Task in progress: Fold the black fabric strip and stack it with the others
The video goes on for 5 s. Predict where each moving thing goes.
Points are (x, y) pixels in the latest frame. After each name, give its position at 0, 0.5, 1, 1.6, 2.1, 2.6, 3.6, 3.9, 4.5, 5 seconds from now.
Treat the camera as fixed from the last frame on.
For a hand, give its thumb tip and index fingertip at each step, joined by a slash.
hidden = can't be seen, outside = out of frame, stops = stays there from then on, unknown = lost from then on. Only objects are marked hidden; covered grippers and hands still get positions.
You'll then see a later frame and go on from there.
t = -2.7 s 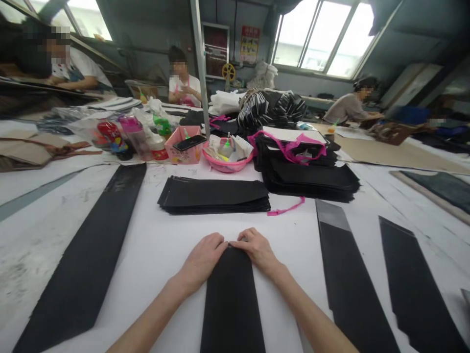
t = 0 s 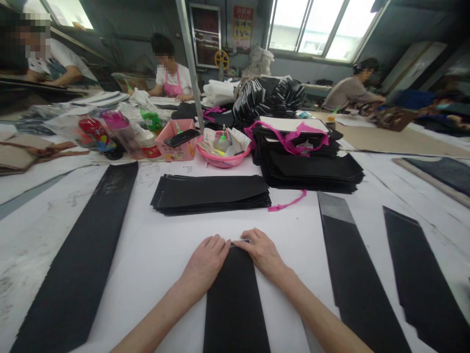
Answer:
black fabric strip: (235, 309) (235, 308) (236, 308) (236, 309) (236, 307) (236, 306) (236, 319) (240, 317) (244, 313) (236, 342)
left hand: (220, 252)/(230, 242) (214, 255)/(225, 244) (203, 256)/(216, 245) (207, 255)/(222, 243) (193, 259)/(210, 246) (190, 260)/(209, 246) (231, 253)/(234, 256) (231, 264)/(234, 264) (216, 278)/(221, 279) (214, 289)/(222, 272)
right hand: (244, 247)/(234, 242) (252, 245)/(240, 242) (252, 245)/(239, 242) (253, 246)/(241, 242) (259, 247)/(247, 242) (262, 241)/(254, 237) (240, 251)/(239, 251) (241, 262)/(240, 263) (252, 271)/(254, 273) (264, 272)/(240, 277)

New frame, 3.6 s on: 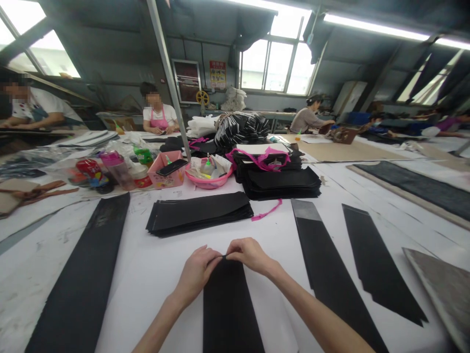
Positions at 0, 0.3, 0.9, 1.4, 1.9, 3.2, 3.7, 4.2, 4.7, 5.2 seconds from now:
black fabric strip: (229, 314) (231, 308) (235, 303) (229, 324) (220, 309) (213, 298) (197, 290) (196, 284) (233, 285) (232, 279)
left hand: (221, 257)/(224, 260) (221, 265)/(224, 266) (209, 278)/(213, 280) (208, 286)/(214, 273) (192, 256)/(198, 258) (145, 256)/(143, 245) unknown
right hand: (229, 256)/(228, 256) (230, 262)/(229, 264) (238, 267)/(240, 269) (247, 265)/(229, 273) (234, 299)/(228, 283) (245, 312)/(246, 309) (243, 303)/(247, 305) (259, 277)/(267, 280) (270, 268)/(275, 270) (269, 270)/(274, 272)

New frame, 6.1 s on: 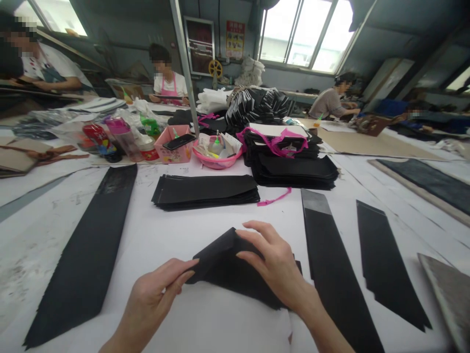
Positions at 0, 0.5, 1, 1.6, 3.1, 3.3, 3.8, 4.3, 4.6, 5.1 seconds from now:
black fabric strip: (239, 267) (244, 252) (245, 251) (246, 255) stops
left hand: (189, 276)/(197, 263) (206, 290)/(216, 277) (212, 289)/(220, 282) (215, 292)/(224, 288) (214, 289)/(215, 293) (212, 288)/(213, 295) (210, 287)/(211, 289) (206, 285)/(206, 293) (210, 287)/(215, 279) (218, 287)/(222, 290)
right hand: (243, 252)/(239, 235) (223, 283)/(221, 282) (229, 281)/(222, 283) (231, 287)/(226, 290) (234, 288)/(231, 285) (239, 284)/(237, 284) (247, 278)/(247, 281) (251, 277)/(248, 277) (245, 280)/(248, 284) (241, 281)/(237, 274)

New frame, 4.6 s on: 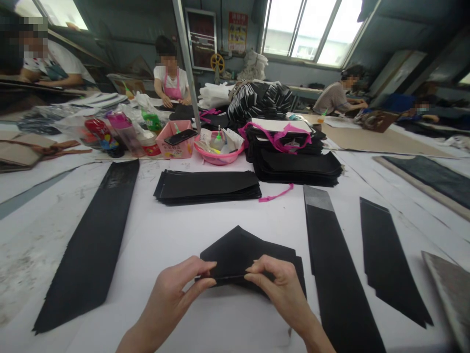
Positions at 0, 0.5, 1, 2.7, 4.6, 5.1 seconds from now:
black fabric strip: (248, 252) (248, 249) (247, 251) (224, 209) (205, 185) (205, 185)
black fabric strip: (95, 240) (95, 240) (95, 240) (95, 240) (95, 224) (80, 223)
left hand: (211, 279)/(217, 272) (219, 279)/(223, 282) (205, 281)/(206, 286) (153, 195)/(155, 195) (65, 290)/(91, 273) (90, 268)/(107, 261)
right hand: (246, 274)/(249, 278) (242, 274)/(238, 268) (253, 264)/(254, 271) (273, 191)/(276, 187) unknown

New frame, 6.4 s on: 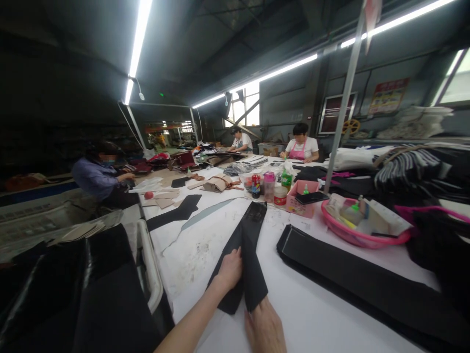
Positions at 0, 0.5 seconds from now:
black fabric strip: (252, 253) (252, 243)
right hand: (253, 312)/(246, 290) (266, 279)/(273, 274)

